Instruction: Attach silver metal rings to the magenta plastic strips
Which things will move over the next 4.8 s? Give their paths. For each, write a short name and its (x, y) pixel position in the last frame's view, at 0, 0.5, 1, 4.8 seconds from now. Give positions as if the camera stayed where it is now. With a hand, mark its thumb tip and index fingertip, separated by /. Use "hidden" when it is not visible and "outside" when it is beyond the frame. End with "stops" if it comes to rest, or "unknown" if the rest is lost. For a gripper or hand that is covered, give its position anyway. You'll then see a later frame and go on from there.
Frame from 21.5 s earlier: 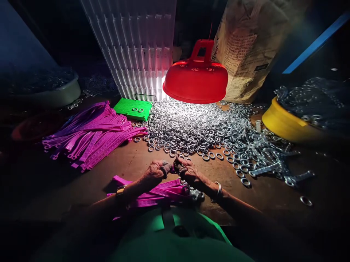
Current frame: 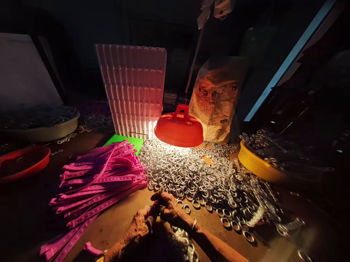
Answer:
magenta plastic strip: (154, 207) (147, 204) (146, 202) (154, 201)
silver metal ring: hidden hidden (174, 154) (162, 193)
right hand: (157, 209)/(153, 204) (172, 151)/(169, 148) (174, 161)/(174, 160) (166, 202)/(162, 200)

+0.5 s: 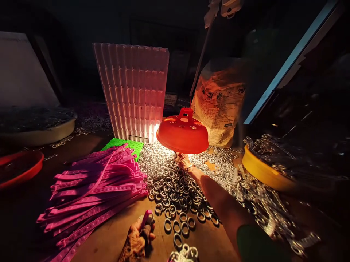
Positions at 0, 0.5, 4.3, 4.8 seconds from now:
magenta plastic strip: (147, 217) (147, 216) (155, 216) (149, 211)
silver metal ring: hidden (176, 160) (164, 205) (161, 209)
left hand: (152, 222)/(152, 219) (156, 216)/(154, 216) (162, 219)/(164, 214) (158, 207)/(157, 210)
right hand: (174, 157)/(170, 154) (176, 168)/(176, 167) (168, 216)/(163, 213) (165, 210)/(163, 212)

